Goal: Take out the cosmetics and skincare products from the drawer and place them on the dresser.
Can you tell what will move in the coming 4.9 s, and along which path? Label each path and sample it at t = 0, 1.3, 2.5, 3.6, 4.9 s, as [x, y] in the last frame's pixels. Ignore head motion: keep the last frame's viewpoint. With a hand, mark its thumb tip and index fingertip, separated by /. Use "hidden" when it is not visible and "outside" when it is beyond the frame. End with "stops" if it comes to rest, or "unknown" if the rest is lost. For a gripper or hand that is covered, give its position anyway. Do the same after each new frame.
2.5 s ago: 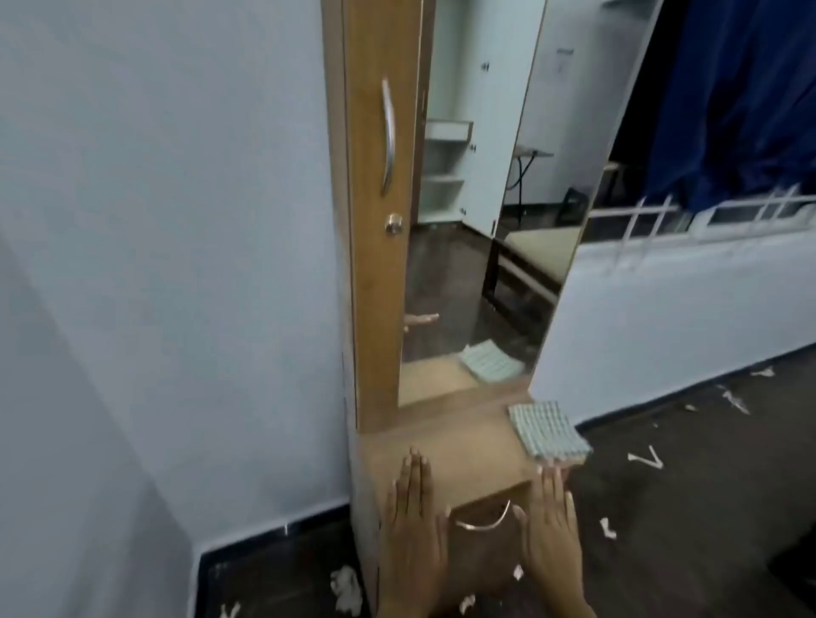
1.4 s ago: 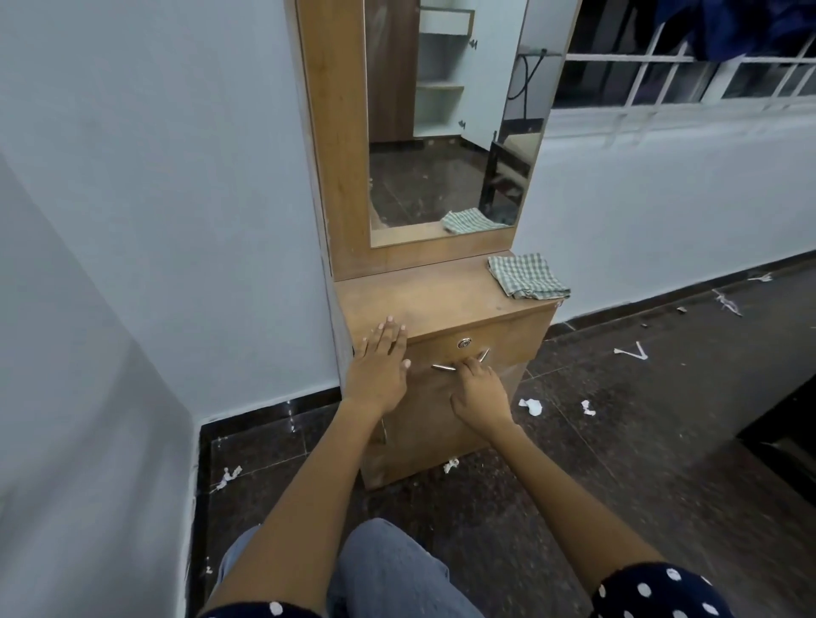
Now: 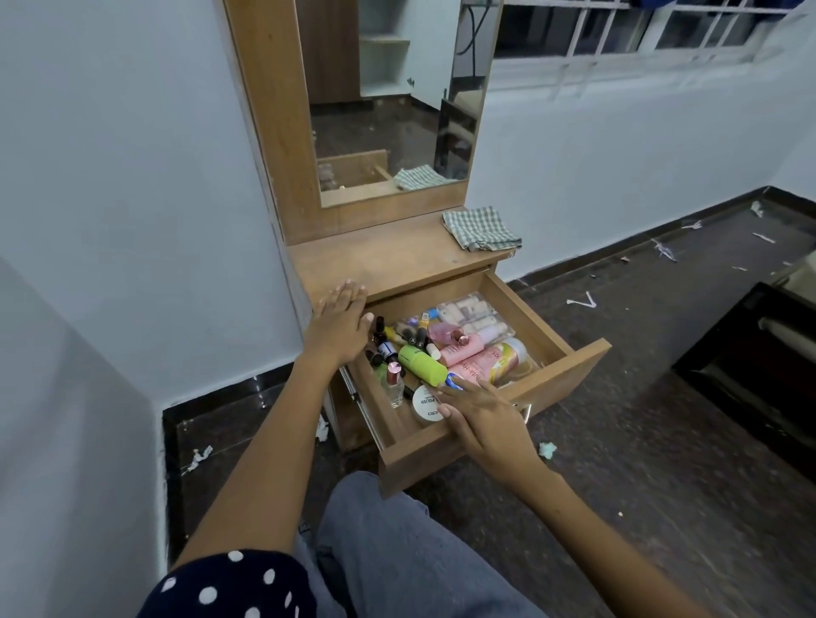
slim clear perfume bottle with pink cap: [395, 385] [397, 388] [346, 259] [317, 232] [317, 232]
lime green bottle: [423, 366] [423, 366] [423, 366] [423, 366] [367, 259]
left hand: [368, 310]/[360, 281] [352, 324]/[347, 289] [339, 342]/[341, 307] stops
right hand: [444, 403]/[430, 397] [387, 396]/[384, 371] [350, 274]/[349, 245] [431, 333]/[418, 326] [358, 260]/[373, 238]

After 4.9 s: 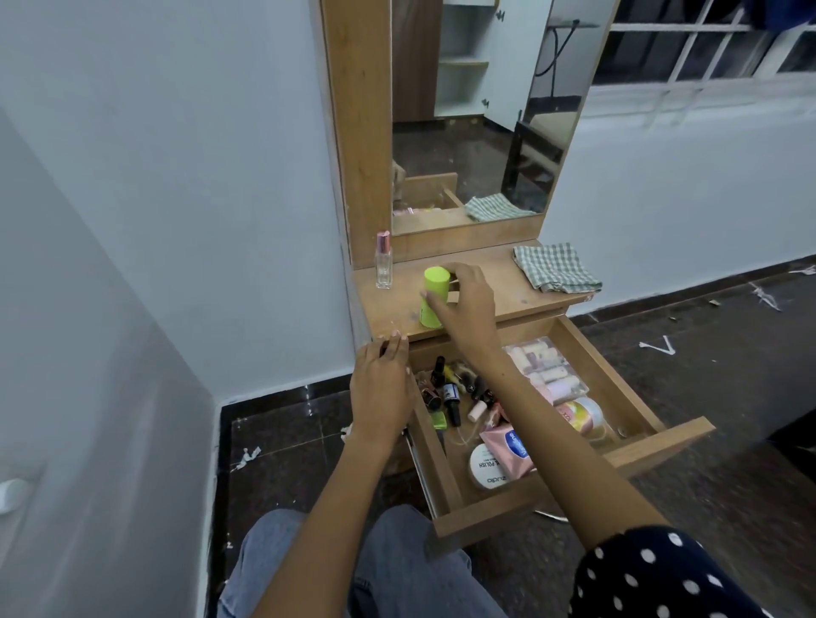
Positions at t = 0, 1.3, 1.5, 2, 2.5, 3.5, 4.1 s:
lime green bottle: [435, 297] [408, 260] stops
pink perfume bottle with metallic cap: hidden [515, 384] [510, 385] [511, 369] [444, 288] [433, 258] [433, 258]
left hand: [400, 377]/[400, 345] [417, 361]/[400, 338] [417, 361]/[400, 337] [417, 360]/[400, 334] [416, 367]/[399, 342] [411, 379]/[401, 348] [399, 383]/[401, 348]
right hand: [424, 295]/[441, 273] [520, 402]/[525, 377] [502, 399]/[504, 377] [503, 364]/[515, 360] [437, 283]/[449, 269] [443, 303]/[452, 280] [502, 427]/[483, 421]

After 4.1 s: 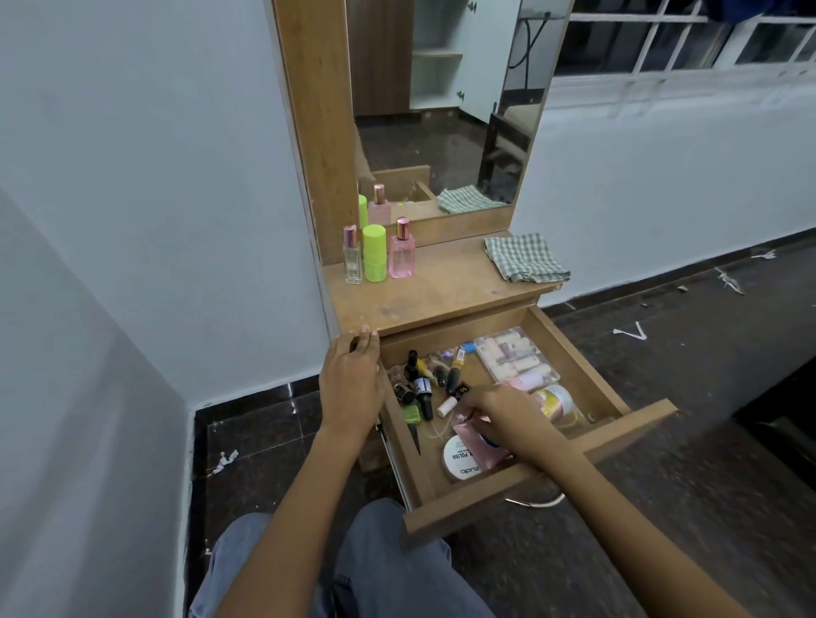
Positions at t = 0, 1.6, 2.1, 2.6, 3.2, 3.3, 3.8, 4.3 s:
pink bottle with white cap: [523, 385] [441, 292] [424, 258] [426, 240] stops
pink Vaseline lotion tube: [490, 440] [490, 440] [490, 440] [490, 440] [490, 440] [490, 440] [496, 435] [474, 393]
left hand: [370, 379]/[370, 343] [372, 383]/[370, 347] [374, 383]/[370, 347] [375, 386]/[373, 347] [374, 387]/[372, 350] [374, 387]/[373, 350] [382, 369]/[371, 334] [389, 366]/[371, 331]
right hand: [474, 417]/[456, 412] [436, 288]/[446, 281] [437, 254]/[444, 232] [422, 230]/[435, 230] [422, 262]/[436, 250] [434, 283]/[441, 264] [522, 440]/[494, 418] [470, 426]/[470, 385]

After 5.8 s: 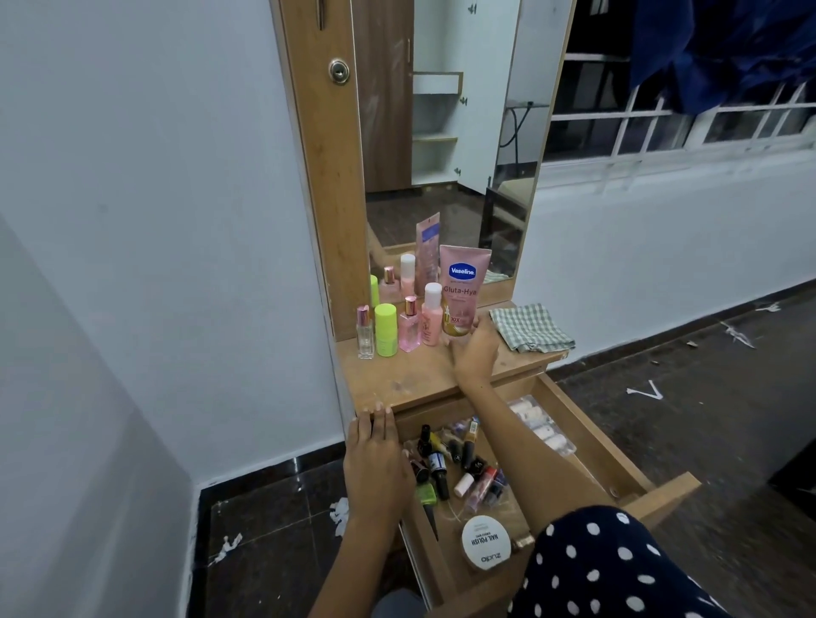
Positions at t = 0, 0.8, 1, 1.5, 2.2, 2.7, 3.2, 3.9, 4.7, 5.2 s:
round white jar: [486, 542] [486, 542] [488, 544] [480, 535] [475, 470] [488, 331] [479, 324] stops
small brown bottle with wide black cap: [418, 470] [418, 470] [418, 470] [418, 470] [418, 470] [418, 470] [418, 470] [418, 470] [461, 487] [467, 517]
left hand: [398, 464]/[382, 423] [381, 453]/[374, 412] [386, 446]/[376, 403] [388, 443]/[377, 401] [389, 442]/[377, 400] [389, 442]/[379, 399] [383, 471]/[375, 431] [386, 441]/[378, 399] stops
right hand: [453, 336]/[468, 322] [467, 501]/[465, 490] [468, 533]/[487, 508] [463, 536]/[484, 498] [462, 493]/[482, 458] [476, 337]/[500, 326] [485, 348]/[485, 345] [443, 480]/[438, 465] [459, 498]/[454, 482] [442, 470]/[440, 464]

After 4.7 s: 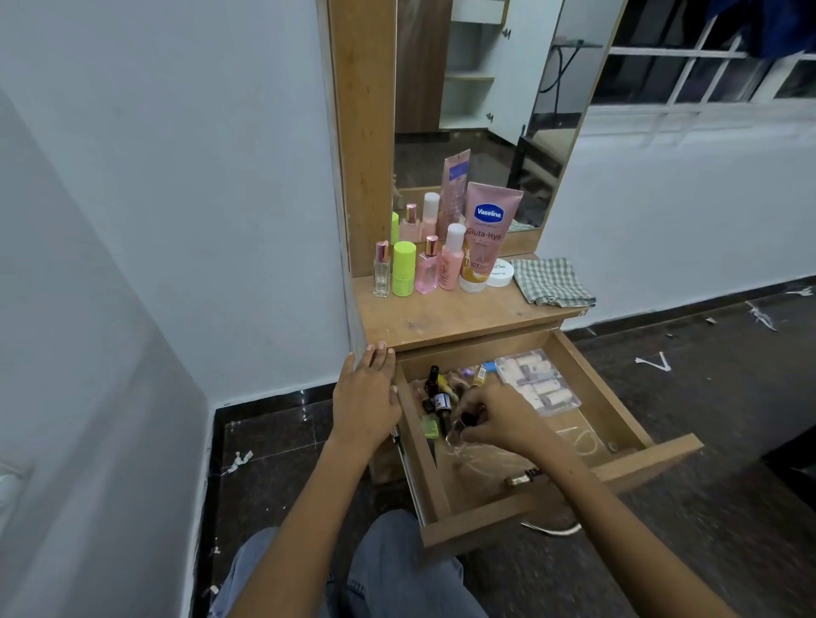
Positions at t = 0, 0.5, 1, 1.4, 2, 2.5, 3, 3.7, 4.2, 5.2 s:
small brown bottle with wide black cap: [464, 424] [469, 452] stops
small nude nail polish with black cap: [421, 390] [421, 390] [429, 389] [415, 297] [398, 287] stops
pink lip balm with red base: [481, 425] [481, 425] [481, 425] [481, 425] [481, 425] [481, 425] [484, 427] [493, 360] [420, 283] [414, 286]
right hand: [461, 434]/[458, 420] [447, 408]/[446, 402] [430, 388]/[437, 389] [407, 300]/[413, 282] [391, 300]/[401, 292] [474, 375]/[471, 371] [492, 431]/[474, 417] [492, 378]/[495, 372] [417, 299]/[421, 290] [497, 388]/[472, 376]

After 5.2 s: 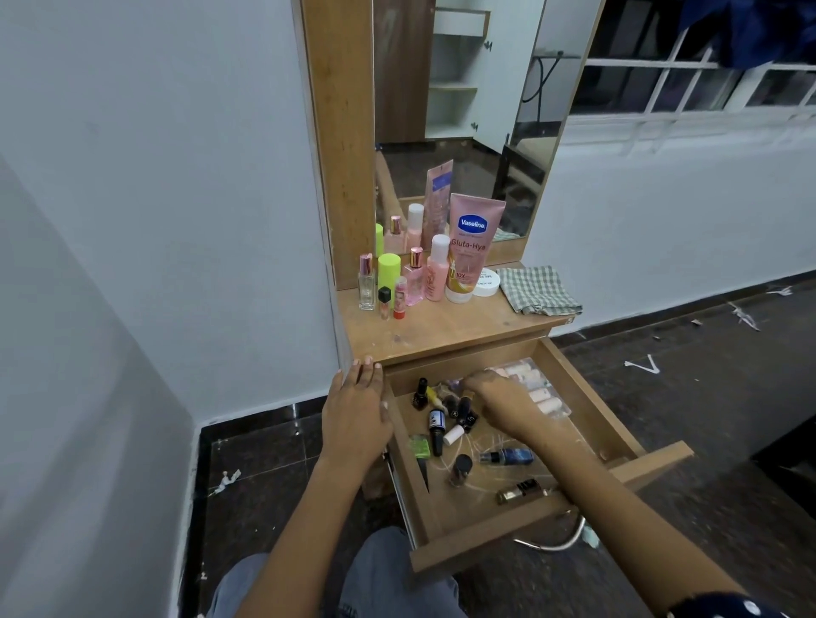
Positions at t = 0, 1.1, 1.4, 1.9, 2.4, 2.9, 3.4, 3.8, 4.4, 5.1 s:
lilac lip balm with blue base: [459, 386] [481, 380] [444, 314] [414, 295] stops
yellow lip balm: [435, 399] [435, 399] [435, 399] [435, 399] [434, 394] [451, 356] [428, 295] stops
right hand: [487, 399]/[461, 387] [484, 393]/[485, 384] [438, 323]/[443, 310] [414, 317]/[421, 299] [442, 401]/[448, 397] [445, 354]/[453, 356] [427, 309]/[437, 297] [422, 309]/[429, 299] [453, 390]/[441, 388] [446, 419]/[431, 417]

